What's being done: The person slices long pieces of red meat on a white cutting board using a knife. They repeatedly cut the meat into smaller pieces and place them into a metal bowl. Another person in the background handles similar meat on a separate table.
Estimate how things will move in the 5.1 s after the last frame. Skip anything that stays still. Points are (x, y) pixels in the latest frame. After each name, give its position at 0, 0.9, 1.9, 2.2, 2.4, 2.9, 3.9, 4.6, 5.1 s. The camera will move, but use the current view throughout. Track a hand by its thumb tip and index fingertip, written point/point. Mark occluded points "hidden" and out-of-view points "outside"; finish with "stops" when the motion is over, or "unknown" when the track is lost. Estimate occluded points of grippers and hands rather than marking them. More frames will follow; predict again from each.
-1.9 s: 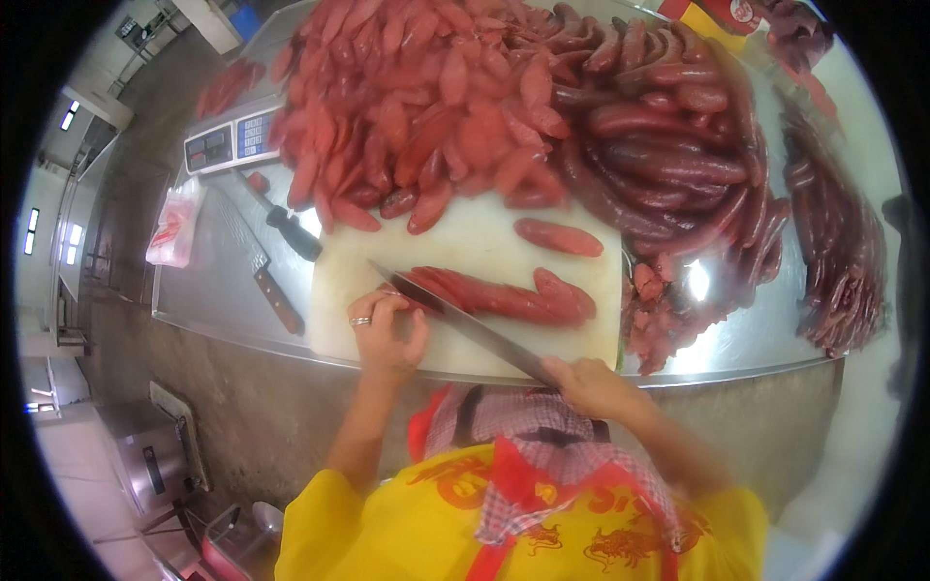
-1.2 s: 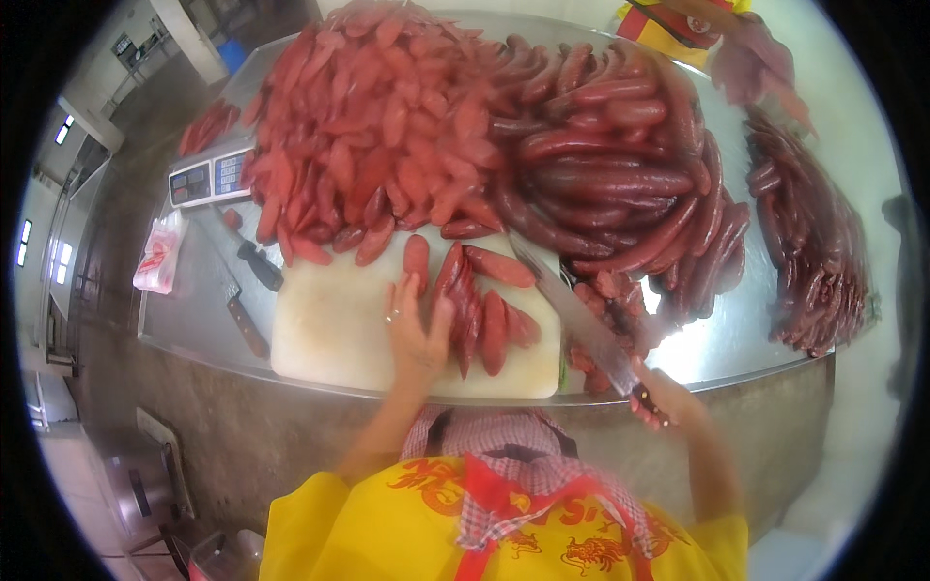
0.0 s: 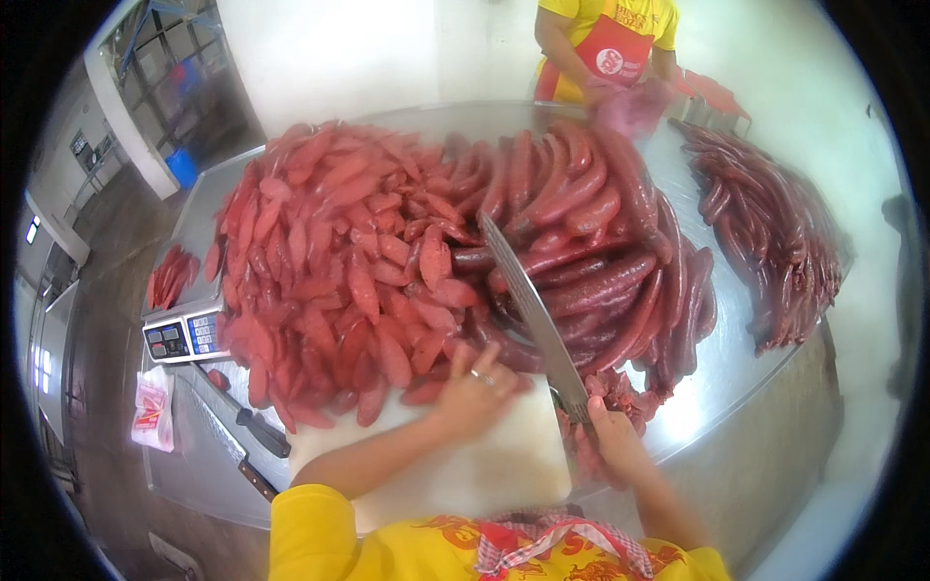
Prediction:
long slicing knife: (543, 331) (551, 340) (477, 398) (360, 536) (434, 438) (511, 345) (435, 432) (564, 341) (419, 445)
black-handled honing steel: (237, 411) (237, 411) (269, 492) (379, 394) (390, 380) (399, 396) (477, 342) (373, 317) (482, 359)
few loose red sausage slices: (487, 381) (306, 236) hidden hidden hidden hidden hidden hidden hidden
left hand: (510, 408)/(517, 386) (342, 222)/(334, 215) (322, 522)/(327, 520) (391, 505)/(380, 494) (391, 497)/(383, 495) (400, 484)/(391, 483) (439, 464)/(431, 458) (379, 451)/(370, 441) (448, 468)/(438, 460)
right hand: (597, 396)/(582, 441) (593, 409)/(582, 440) (547, 469)/(569, 453) (437, 536)/(462, 500) (490, 482)/(516, 458) (536, 424)/(554, 415) (506, 468)/(525, 448) (587, 406)/(604, 401) (480, 458)/(500, 443)

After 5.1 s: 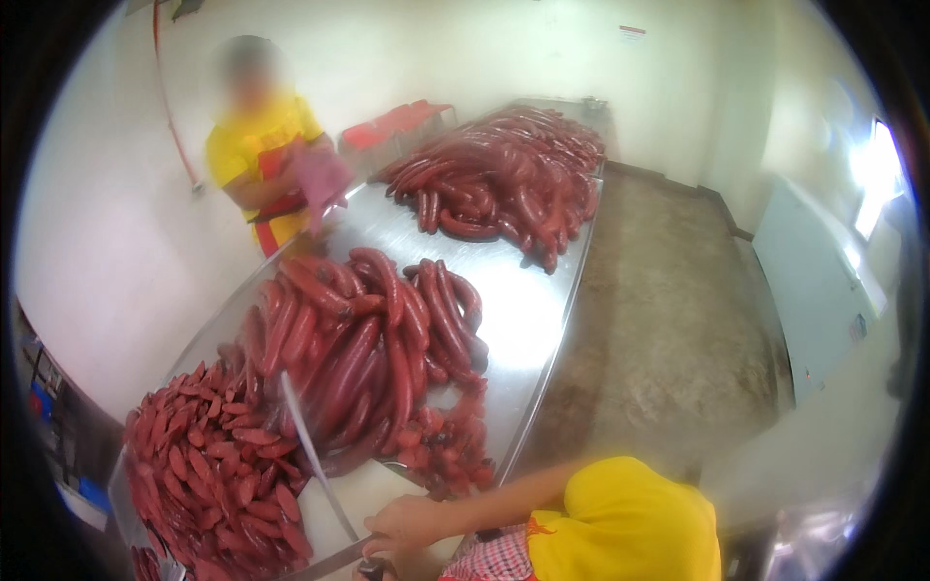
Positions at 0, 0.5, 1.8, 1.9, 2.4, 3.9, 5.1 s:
long slicing knife: (327, 564) (357, 567) (396, 354) (399, 353) (442, 352) (395, 528) (437, 509)
black-handled honing steel: (325, 484) (327, 485) outside stops
dark red sausage: hidden hidden (218, 365) (223, 362) (237, 362) outside (375, 563)
left hand: (383, 566)/(375, 567) (389, 574)/(380, 575) (225, 388)/(224, 380) (235, 371)/(236, 365) (251, 378)/(248, 382) (414, 558)/(380, 552) (411, 537)/(378, 533)
right hand: (368, 544)/(386, 525) (394, 542)/(413, 517) (430, 446)/(447, 452) (435, 444)/(450, 450) (460, 436)/(465, 439) (454, 498)/(485, 482) (498, 514)/(534, 535)

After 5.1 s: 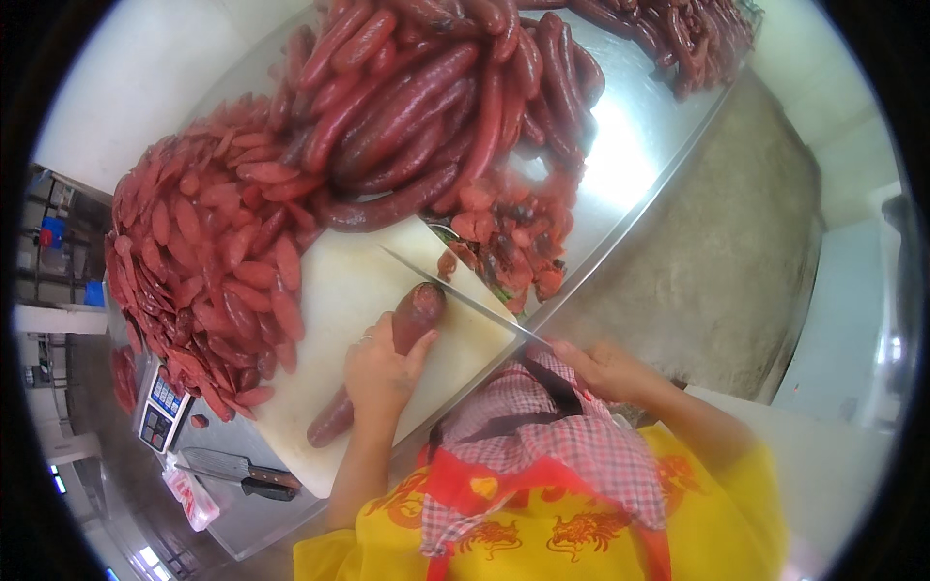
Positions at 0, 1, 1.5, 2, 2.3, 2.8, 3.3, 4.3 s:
long slicing knife: (477, 306) (472, 320) (471, 301) (422, 320) (411, 317) (427, 292) (475, 297) (462, 346)
dark red sausage: (378, 363) (371, 361) (375, 363) (380, 374) (384, 380) (384, 377) (382, 371) (373, 393)
left hand: (433, 336)/(392, 321) (423, 328)/(389, 331) (433, 333)/(395, 325) (439, 341)/(402, 334) (442, 346)/(403, 332) (437, 346)/(400, 320) (440, 342)/(395, 319) (444, 372)/(417, 373)
right hand: (553, 343)/(570, 380) (545, 371)/(574, 364) (559, 360)/(575, 389) (488, 341)/(539, 331) (471, 327)/(522, 309) (511, 306)/(547, 323) (566, 320)/(597, 362) (564, 313)/(598, 295)

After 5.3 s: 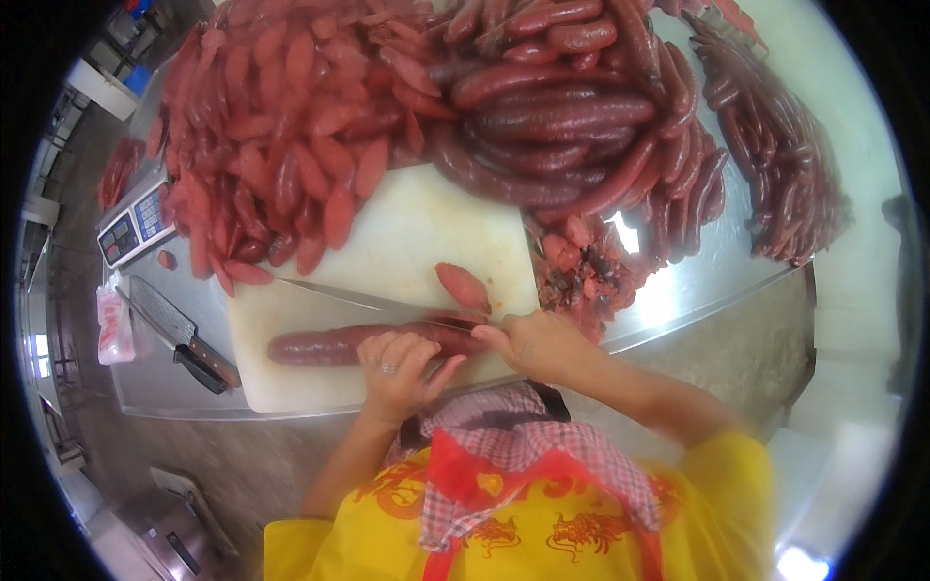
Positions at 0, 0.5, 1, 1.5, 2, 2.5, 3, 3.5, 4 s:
long slicing knife: (400, 308) (431, 324) (474, 365) (456, 364) (399, 324) (361, 314) (410, 338) (436, 370) (417, 373)
dark red sausage: (375, 343) (372, 342) (366, 345) (354, 345) (350, 342) (339, 343) (337, 343) (326, 346) (321, 347)
left hand: (452, 357)/(434, 349) (453, 358)/(433, 349) (435, 361)/(413, 346) (423, 360)/(399, 347) (417, 360)/(394, 349) (411, 360)/(391, 347) (401, 361)/(381, 350) (385, 364)/(363, 352) (368, 368)/(344, 353)
right hand: (492, 340)/(525, 345) (522, 363)/(551, 368) (566, 400)/(593, 404) (554, 402)/(577, 402) (487, 372)/(516, 374) (448, 351)/(486, 363) (479, 378)/(501, 376) (528, 410)/(563, 421) (518, 416)/(543, 420)

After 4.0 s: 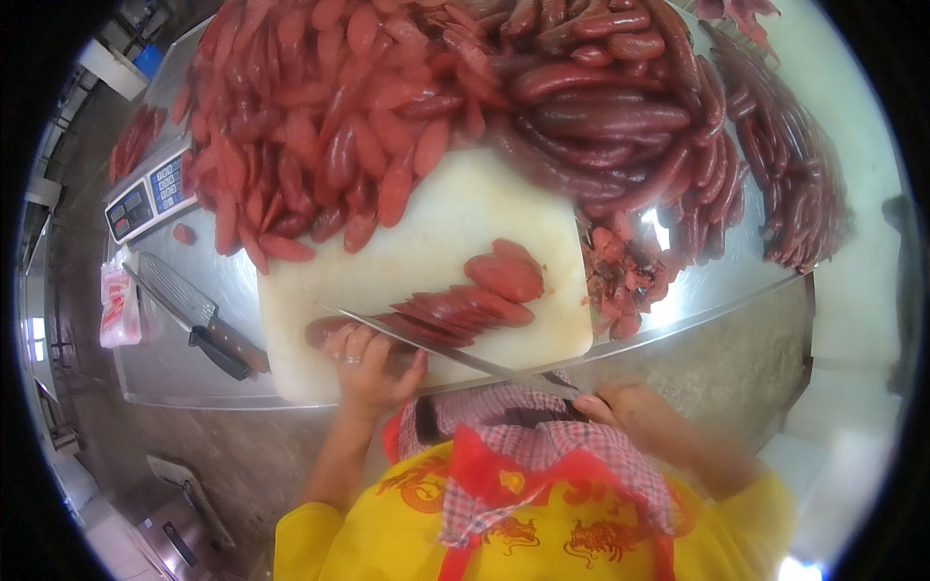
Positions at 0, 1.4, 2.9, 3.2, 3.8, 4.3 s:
long slicing knife: (465, 359) (441, 373) (349, 335) (413, 371) (394, 347) (586, 294)
dark red sausage: (366, 330) (360, 340) (344, 341) (344, 342) (351, 327) (465, 285)
left hand: (414, 352)/(393, 336) (384, 368)/(367, 353) (362, 365)/(348, 353) (355, 362)/(339, 350) (346, 358)/(330, 348) (417, 243)/(395, 222)
right hand: (570, 400)/(586, 406) (543, 419)/(565, 431) (406, 369)/(432, 369) (513, 416)/(537, 420) (462, 379)/(493, 370) (640, 317)/(638, 373)

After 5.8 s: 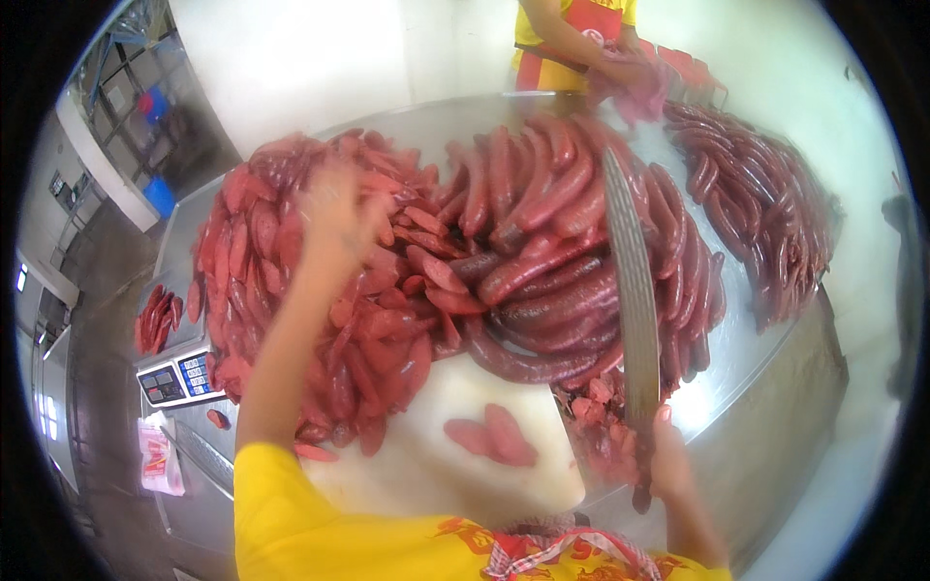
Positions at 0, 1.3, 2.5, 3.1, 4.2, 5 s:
long slicing knife: (635, 312) (627, 332) (637, 347) (632, 336) (639, 328) (541, 471)
few loose red sausage slices: (493, 436) (431, 250) hidden hidden hidden hidden
dark red sausage: hidden hidden (445, 192) (444, 171) (319, 78) (453, 506)
left hand: (383, 198)/(358, 171) (460, 247)/(446, 243) (413, 222)/(440, 181) (442, 187)/(443, 175) (334, 87)/(322, 82) (471, 513)/(456, 488)
right hand: (669, 400)/(626, 452) (659, 416)/(621, 461) (662, 416)/(623, 459) (655, 412)/(617, 452) (665, 422)/(619, 459) (610, 491)/(617, 496)

